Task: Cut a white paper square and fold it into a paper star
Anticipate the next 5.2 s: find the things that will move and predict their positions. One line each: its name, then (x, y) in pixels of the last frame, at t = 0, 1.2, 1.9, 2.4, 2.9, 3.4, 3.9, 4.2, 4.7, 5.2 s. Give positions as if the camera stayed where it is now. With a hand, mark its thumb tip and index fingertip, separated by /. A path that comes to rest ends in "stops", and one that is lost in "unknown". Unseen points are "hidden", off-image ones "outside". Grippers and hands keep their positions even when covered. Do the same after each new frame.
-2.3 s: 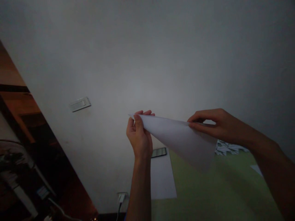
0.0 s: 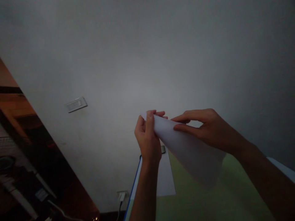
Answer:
white paper sheet: (190, 147) (192, 146) (197, 146) (191, 145) (187, 144) (188, 143) (189, 143) (191, 143) stops
left hand: (148, 111)/(154, 113) (148, 114)/(153, 115) (145, 114)/(148, 114) (141, 115)/(142, 115) (135, 115)/(136, 116) (135, 115)/(136, 116) (136, 114)/(137, 116) (136, 114)/(137, 115) (139, 113)/(143, 114) (138, 113)/(140, 114)
right hand: (175, 126)/(169, 124) (176, 124)/(169, 123) (179, 126)/(170, 125) (180, 128)/(173, 125) (183, 128)/(175, 125) (183, 127)/(178, 125) stops

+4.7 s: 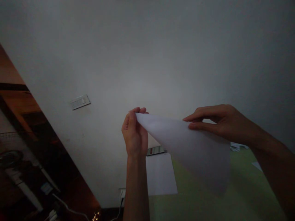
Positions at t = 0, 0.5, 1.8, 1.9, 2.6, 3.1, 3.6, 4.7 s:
white paper sheet: (194, 145) (195, 147) (199, 150) (198, 150) (202, 151) (201, 149) (201, 151) (207, 154)
left hand: (133, 110)/(138, 111) (133, 109)/(136, 110) (129, 112)/(136, 117) (129, 112)/(136, 118) (132, 111)/(138, 123) (132, 111)/(139, 125) (145, 116)/(146, 113) (149, 117)/(147, 119)

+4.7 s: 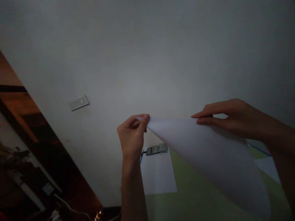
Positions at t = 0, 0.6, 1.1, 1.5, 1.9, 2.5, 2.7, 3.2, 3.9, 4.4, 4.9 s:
white paper sheet: (216, 153) (216, 153) (211, 149) (214, 150) (216, 152) (218, 153) (217, 153) (219, 155) (207, 145) (219, 154) (202, 146)
left hand: (150, 115)/(148, 116) (150, 115)/(148, 116) (151, 116)/(149, 116) (151, 115)/(149, 116) (151, 115)/(149, 115) (149, 114)/(148, 116) (147, 113)/(147, 115) (147, 112)/(147, 119) (143, 111)/(145, 119) (139, 112)/(142, 121) (132, 115)/(138, 120)

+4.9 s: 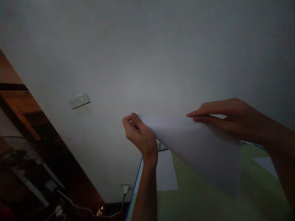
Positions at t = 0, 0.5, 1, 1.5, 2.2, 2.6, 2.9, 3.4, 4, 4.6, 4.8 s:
white paper sheet: (203, 145) (200, 143) (200, 144) (198, 139) (196, 139) (188, 132) (182, 130) (187, 133) (182, 129) (180, 122) (182, 126)
left hand: (133, 113)/(139, 119) (131, 111)/(137, 118) (142, 112)/(150, 125) (144, 111)/(147, 119) (153, 113)/(154, 128) (154, 112)/(157, 128) (154, 115)/(157, 124) (156, 117)/(160, 127) (161, 117)/(161, 126) (156, 121)/(159, 129) (157, 120)/(160, 126)
right hand: (196, 118)/(187, 121) (195, 117)/(186, 119) (195, 112)/(187, 111) (194, 112)/(185, 112) (193, 108)/(186, 108) (195, 106)/(187, 105) (193, 106)/(187, 105) (196, 104)/(189, 102) (197, 102)/(191, 100) (199, 101)/(195, 98) (200, 101)/(195, 97)

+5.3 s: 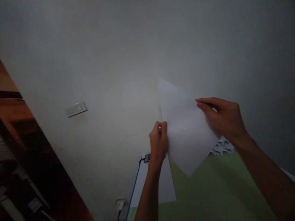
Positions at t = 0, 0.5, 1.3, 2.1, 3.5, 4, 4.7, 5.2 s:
white paper sheet: (187, 128) (186, 126) (183, 123) (185, 124) (182, 133) (182, 136) (182, 140) (185, 145)
left hand: (166, 122)/(165, 131) (168, 124)/(167, 131) (163, 123)/(164, 130) (163, 122)/(162, 134) (156, 119)/(158, 126) (157, 119)/(157, 127) (154, 118)/(155, 130) (151, 119)/(153, 129)
right hand: (198, 104)/(195, 102) (198, 105)/(197, 102) (195, 106)/(195, 103) (196, 107)/(194, 104) (188, 113)/(185, 112) (188, 116)/(184, 115) (187, 119)/(183, 119) (187, 123)/(183, 124)

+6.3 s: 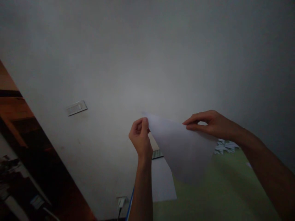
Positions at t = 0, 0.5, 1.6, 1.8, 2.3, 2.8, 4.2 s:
white paper sheet: (183, 147) (197, 167) (204, 177) (212, 180) (207, 181) (206, 179) (223, 150)
left hand: (146, 118)/(146, 120) (184, 122)/(183, 124) (188, 125)/(187, 128) (190, 125)/(189, 128) (191, 129)/(191, 133) (187, 126)/(186, 128) (191, 147)/(192, 150)
right hand: (186, 127)/(183, 127) (185, 118)/(181, 117) (189, 118)/(189, 118) (187, 120)/(190, 120) (192, 113)/(194, 118) (184, 122)/(187, 123) (245, 97)/(248, 97)

